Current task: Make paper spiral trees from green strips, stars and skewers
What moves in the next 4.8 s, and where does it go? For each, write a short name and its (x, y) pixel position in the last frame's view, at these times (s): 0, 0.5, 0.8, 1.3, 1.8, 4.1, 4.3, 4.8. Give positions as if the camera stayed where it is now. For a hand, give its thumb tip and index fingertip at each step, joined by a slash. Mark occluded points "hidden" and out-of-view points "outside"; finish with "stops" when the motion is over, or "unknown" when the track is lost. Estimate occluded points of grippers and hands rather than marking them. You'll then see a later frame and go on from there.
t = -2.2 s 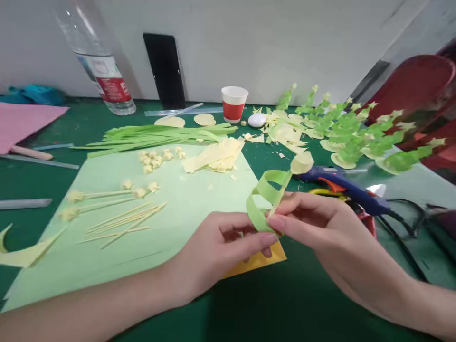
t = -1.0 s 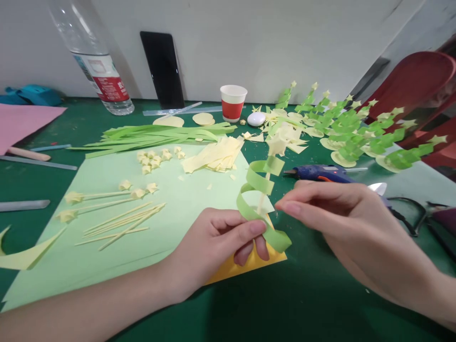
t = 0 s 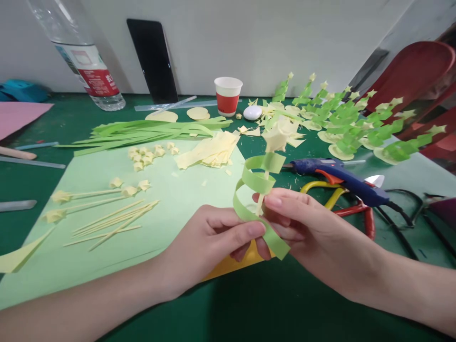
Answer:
green paper spiral tree with star on skewer: (261, 190) (259, 187) (239, 178) (235, 175) (236, 176) (241, 179) stops
left hand: (264, 229)/(268, 268) (264, 227)/(249, 266) (253, 207)/(257, 247) (253, 199)/(256, 246) (249, 197)/(253, 241) (254, 207)/(255, 243) (253, 208)/(256, 249) (252, 207)/(257, 248)
right hand: (258, 195)/(287, 228) (260, 201)/(292, 235) (271, 182)/(297, 217) unknown

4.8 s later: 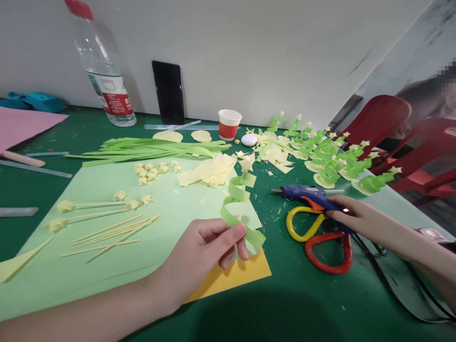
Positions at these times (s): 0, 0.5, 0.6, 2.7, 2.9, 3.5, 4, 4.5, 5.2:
green paper spiral tree with star on skewer: (241, 203) (243, 206) (243, 207) (247, 212) (247, 212) (240, 204) (241, 205) (244, 202) (245, 209)
blue hot glue gun: (319, 200) (336, 191) (344, 188) hidden hidden hidden (311, 194) (313, 201) (313, 201)
left hand: (246, 227)/(248, 266) (246, 230)/(244, 262) (248, 233)/(245, 264) (248, 233)/(237, 269) (248, 232)/(240, 267) (243, 226)/(234, 263) (248, 228)/(237, 264) (249, 236)/(244, 264) (252, 248)/(249, 274)
right hand: (323, 204)/(318, 203) (335, 206)/(329, 199) (337, 208)/(331, 191) unknown

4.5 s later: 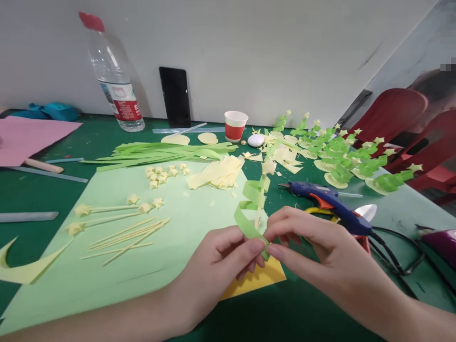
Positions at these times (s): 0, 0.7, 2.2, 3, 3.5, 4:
green paper spiral tree with star on skewer: (256, 204) (258, 212) (273, 217) (274, 221) (277, 220) (276, 224)
left hand: (264, 239)/(259, 268) (267, 251)/(266, 279) (272, 262)/(272, 302) (275, 267)/(274, 308) (278, 262)/(270, 303) (277, 256)/(256, 295)
right hand: (267, 241)/(264, 252) (277, 229)/(278, 255) (274, 233)/(285, 253) (271, 233)/(307, 239) (287, 224)/(294, 205) (288, 217)/(304, 230)

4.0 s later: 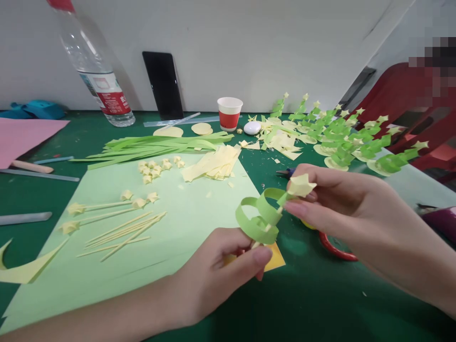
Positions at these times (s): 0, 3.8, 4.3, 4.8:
green paper spiral tree with star on skewer: (271, 211) (305, 154) (303, 157) (309, 155)
right hand: (283, 202)/(300, 215) (310, 148)/(323, 164) (312, 145)/(319, 165) (325, 144)/(328, 164)

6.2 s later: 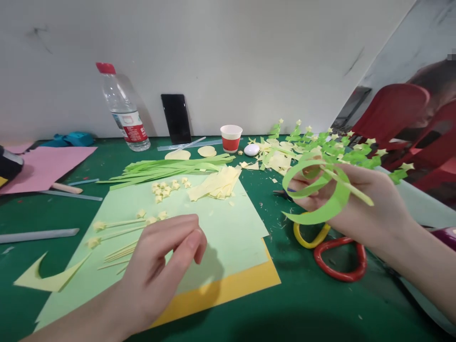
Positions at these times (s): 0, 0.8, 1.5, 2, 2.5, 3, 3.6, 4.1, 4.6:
green paper spiral tree with star on skewer: (326, 190) (290, 222) (279, 226) (286, 269) (278, 309) (280, 304) (274, 311) (293, 283) (285, 292)
left hand: (190, 228)/(192, 269) (191, 246)/(163, 276) (201, 248)/(185, 268) (207, 237)/(194, 249) (203, 241)/(201, 249) (212, 251)/(206, 261) (217, 255)/(212, 263) (200, 242)/(204, 261) (204, 267)/(164, 318)
right hand: (320, 164)/(315, 166) (289, 191)/(292, 205) (295, 201)/(289, 211) (279, 239)/(288, 256) (261, 300)/(234, 292) (270, 274)/(282, 296) (265, 287)/(276, 301) (284, 251)/(320, 266) (269, 263)/(287, 274)

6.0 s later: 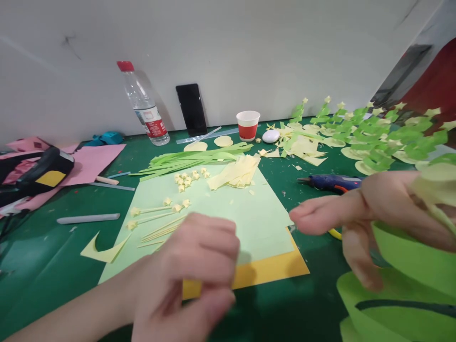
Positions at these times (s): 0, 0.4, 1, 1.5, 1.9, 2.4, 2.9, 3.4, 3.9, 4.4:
green paper spiral tree with star on skewer: hidden hidden hidden hidden hidden (380, 219) (370, 210) (359, 207) (356, 209) (334, 213)
left hand: (237, 275)/(204, 318) (228, 175)/(250, 183) (299, 242)/(333, 248) (313, 258)/(315, 256) (290, 208)/(291, 217) (293, 199)/(276, 219) (279, 202)/(281, 224) unknown

